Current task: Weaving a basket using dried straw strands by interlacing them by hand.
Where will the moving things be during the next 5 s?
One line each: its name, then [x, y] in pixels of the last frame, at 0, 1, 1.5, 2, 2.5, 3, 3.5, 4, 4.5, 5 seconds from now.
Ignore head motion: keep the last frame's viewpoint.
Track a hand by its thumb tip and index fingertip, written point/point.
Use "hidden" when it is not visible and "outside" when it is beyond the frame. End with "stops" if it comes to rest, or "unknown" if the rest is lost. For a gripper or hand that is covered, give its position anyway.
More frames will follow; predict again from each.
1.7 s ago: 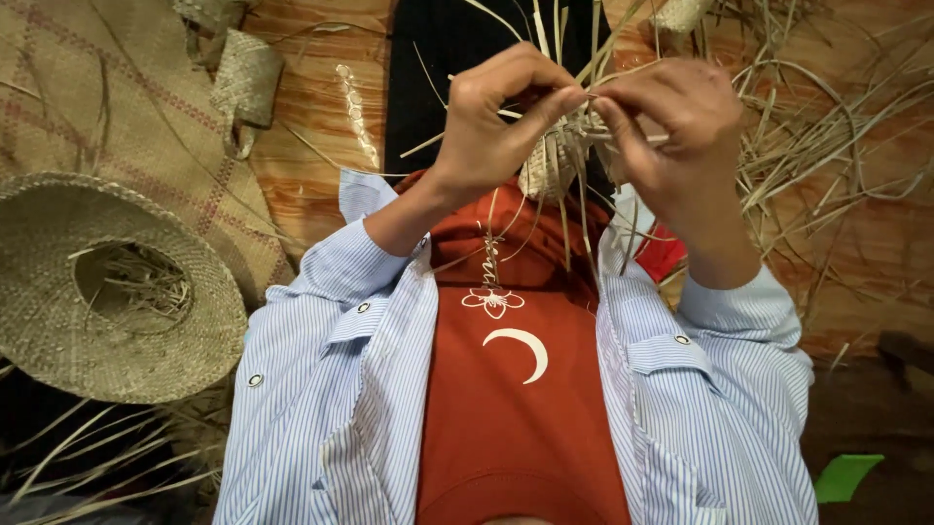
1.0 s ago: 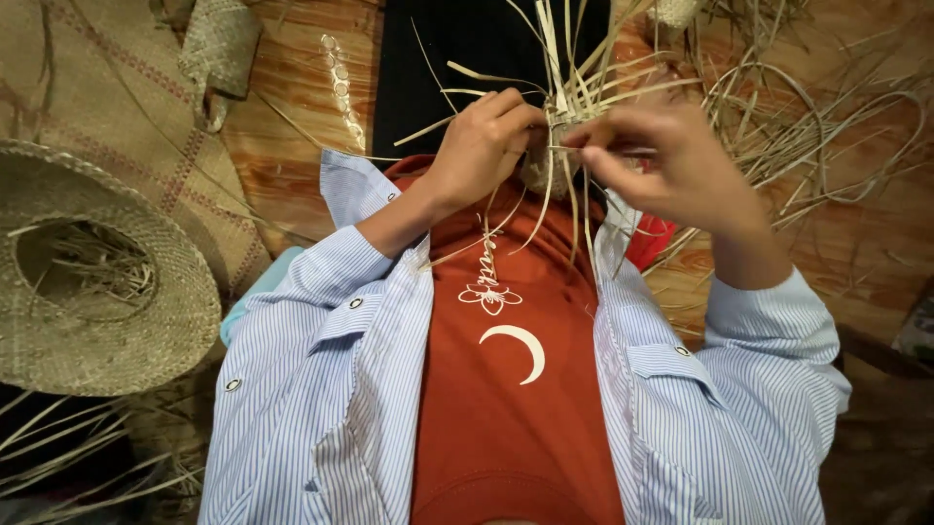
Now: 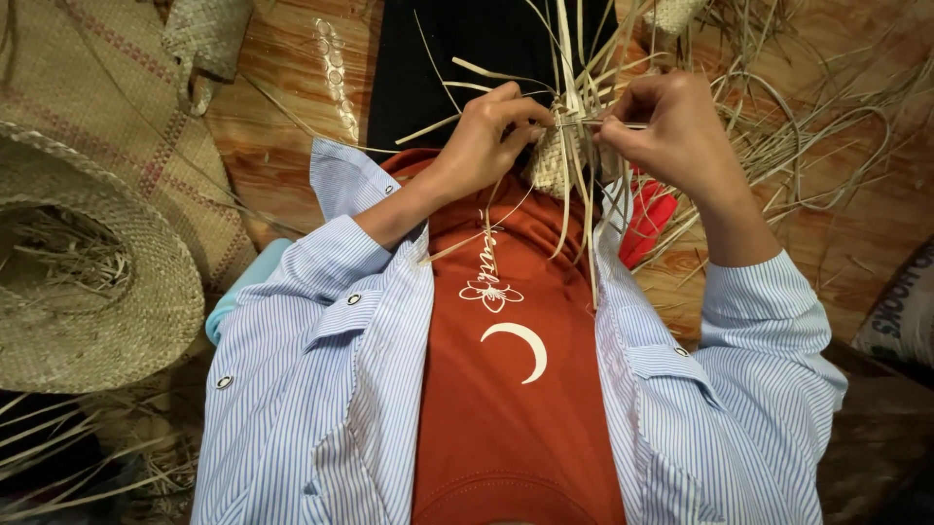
partly woven straw basket: [563, 149] [575, 145] [577, 151] [574, 157] [570, 155] [574, 169] [573, 180] [566, 174] [574, 164] [572, 164]
left hand: [535, 133]/[549, 126] [536, 131]/[552, 117] [562, 123]/[577, 111] [572, 126]/[579, 118] [574, 131]/[573, 123] [572, 151]/[563, 150] [561, 162]/[557, 162] [485, 157]/[489, 147] [558, 148]/[556, 145] [549, 155]/[547, 155]
right hand: [603, 130]/[608, 129] [614, 120]/[615, 117] [622, 115]/[616, 122] [604, 119]/[609, 123] [590, 128]/[598, 118] [590, 141]/[590, 133] [589, 155]/[591, 148] [585, 157]/[590, 151] [613, 182]/[612, 187] [608, 150]/[604, 147]

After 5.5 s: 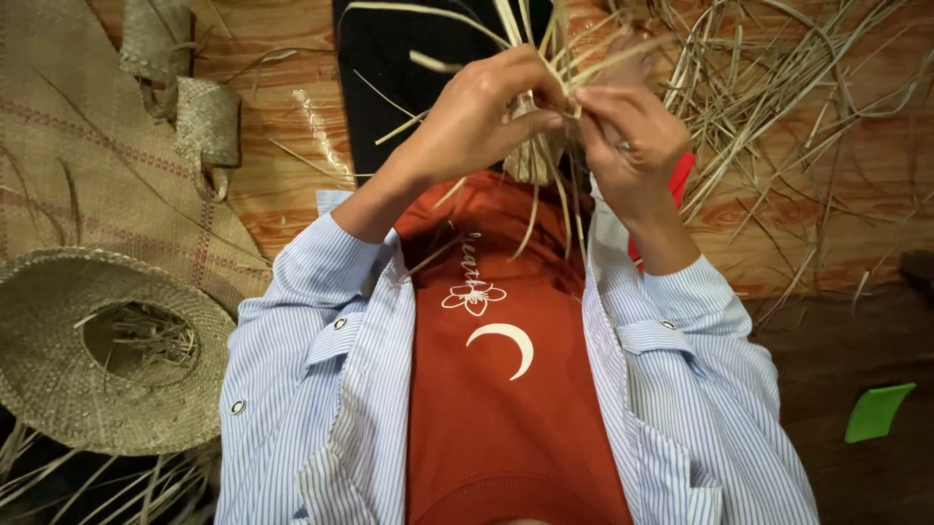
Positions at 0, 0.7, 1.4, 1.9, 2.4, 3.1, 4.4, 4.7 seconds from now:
left hand: [556, 125]/[552, 110] [536, 115]/[538, 112] [521, 118]/[516, 112] [519, 127]/[515, 126] [510, 138]/[505, 141] [451, 137]/[449, 141] [528, 108]/[519, 107] [522, 112]/[518, 96]
right hand: [576, 102]/[579, 95] [578, 90]/[567, 76] [560, 103]/[562, 89] [561, 116]/[566, 97] [556, 120]/[563, 94] [560, 118]/[582, 97] [544, 120]/[565, 93] [546, 117]/[566, 93]

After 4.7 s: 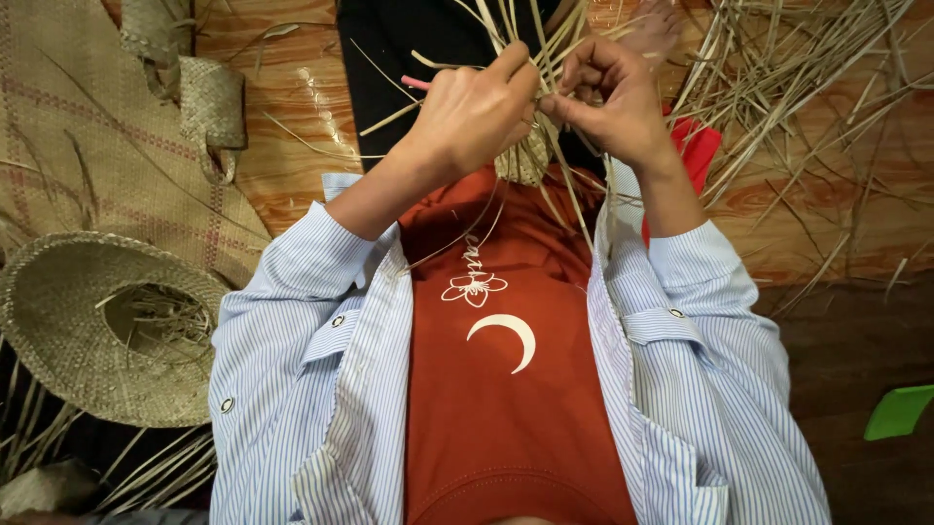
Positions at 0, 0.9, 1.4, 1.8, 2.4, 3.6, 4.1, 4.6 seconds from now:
thin pink weaving tool: [419, 83] [422, 103] [418, 89] hidden hidden hidden hidden hidden
left hand: [520, 102]/[516, 85] [532, 106]/[530, 92] [520, 83]/[518, 78] [521, 111]/[527, 73] [511, 128]/[506, 126] [510, 119]/[505, 119] [508, 120]/[508, 117] [512, 123]/[512, 122]
right hand: [546, 105]/[567, 80] [552, 102]/[575, 78] [549, 101]/[573, 81] [559, 100]/[573, 71] [558, 106]/[561, 73] [552, 126]/[558, 105] [554, 112]/[565, 92] [559, 120]/[561, 113]

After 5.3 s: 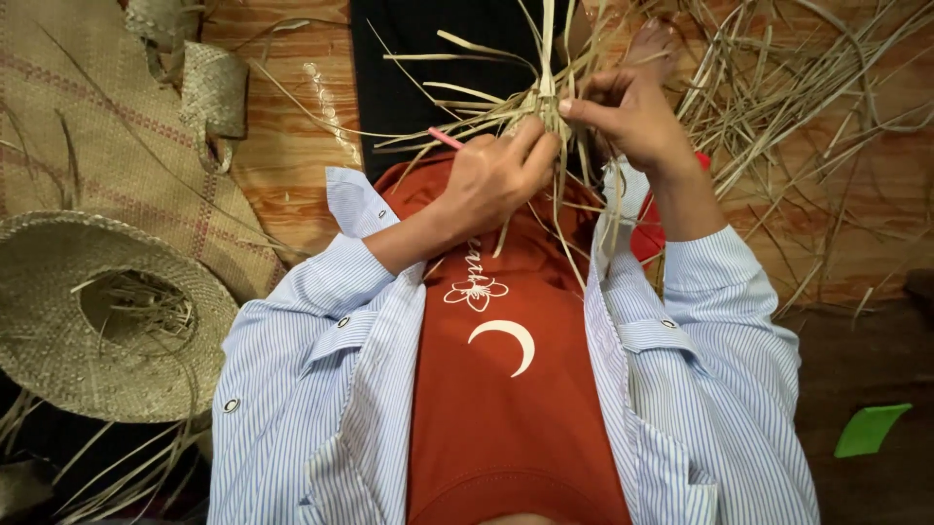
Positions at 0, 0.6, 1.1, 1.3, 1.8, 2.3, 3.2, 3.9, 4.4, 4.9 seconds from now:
partly woven straw basket: [540, 124] [534, 124] [534, 123] [537, 141] [528, 138] [526, 130] [526, 132] [537, 141] stops
left hand: [544, 149]/[545, 133] [549, 168]/[552, 163] [544, 180]/[552, 171] [514, 138]/[528, 111] [516, 132]/[522, 108] [509, 109]/[508, 102] [521, 115]/[519, 111] [510, 114]/[484, 78] [510, 153]/[506, 154] [507, 147]/[501, 149]
right hand: [565, 110]/[570, 111] [565, 113]/[568, 105] [555, 116]/[561, 115] [563, 129]/[563, 125] [545, 100]/[561, 86] [543, 149]/[558, 145] [547, 119]/[552, 113] [559, 112]/[563, 124] [560, 117]/[566, 129] [558, 120]/[562, 119]

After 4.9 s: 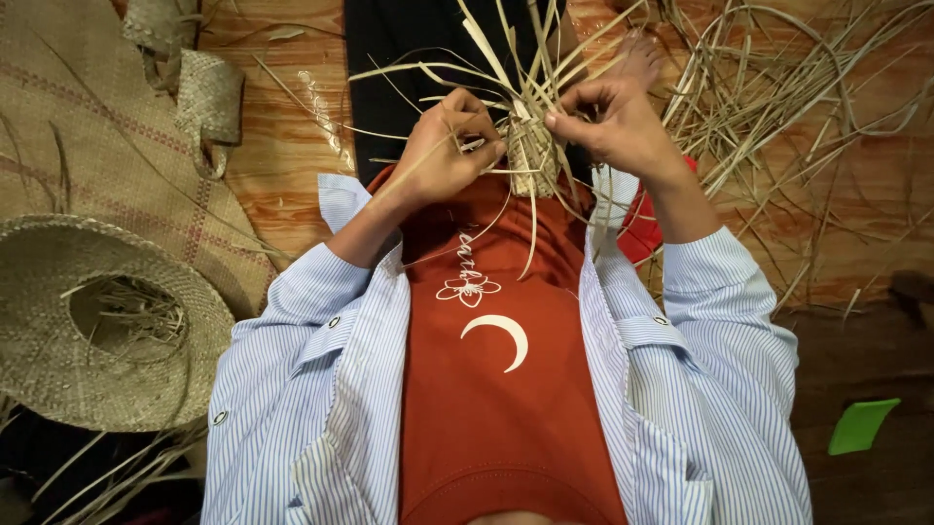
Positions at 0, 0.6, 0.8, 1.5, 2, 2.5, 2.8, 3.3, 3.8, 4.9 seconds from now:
partly woven straw basket: [533, 149] [534, 151] [532, 149] [538, 68] outside [544, 44] [524, 131] [513, 141] [523, 134] [522, 132]
thin pink weaving tool: hidden hidden hidden hidden hidden hidden hidden [377, 61] [392, 90] hidden
left hand: [500, 152]/[495, 154] [516, 136]/[532, 123] [520, 137]/[525, 121] [525, 129]/[514, 67] [524, 51]/outside [536, 124]/[510, 97] [500, 111]/[508, 100] [497, 84]/[496, 89] [502, 112]/[512, 100] [207, 204]/[231, 173]
right hand: [549, 126]/[554, 125] [545, 128]/[547, 125] [546, 127]/[547, 122] [574, 36]/[581, 21] outside [583, 27]/outside [555, 101]/[545, 78] [538, 111]/[539, 89] [540, 98]/[543, 93] [560, 96]/[562, 106]

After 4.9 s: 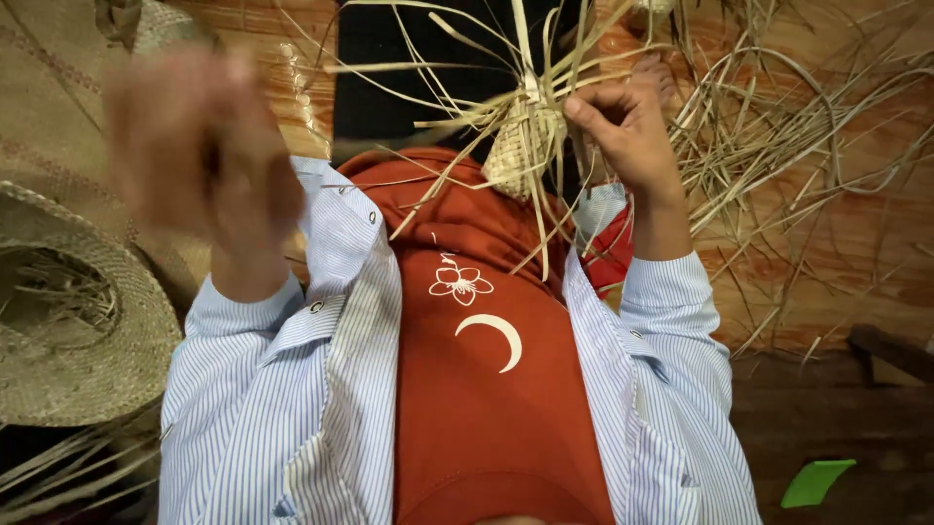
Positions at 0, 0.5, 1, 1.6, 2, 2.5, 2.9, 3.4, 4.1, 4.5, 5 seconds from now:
thin pink weaving tool: hidden hidden [365, 162] [391, 118] [400, 124] [401, 125] [403, 125] [421, 111] hidden hidden [438, 112]
left hand: [247, 139]/[268, 114] [154, 22]/outside [494, 170]/[522, 154] [500, 110]/[520, 101] [516, 106]/[523, 101] [510, 115]/[518, 112] [516, 124]/[526, 111] [530, 128]/[539, 107] [497, 107]/[488, 98] [474, 94]/[471, 88] [243, 50]/[232, 18]
right hand: [565, 111]/[565, 121] [561, 129]/[561, 110] [561, 101]/[559, 111] [554, 105]/[552, 110] [557, 107]/[548, 101] [556, 109]/[565, 72] [557, 107]/[549, 101] [540, 107]/[550, 99] [553, 122]/[548, 106] stops

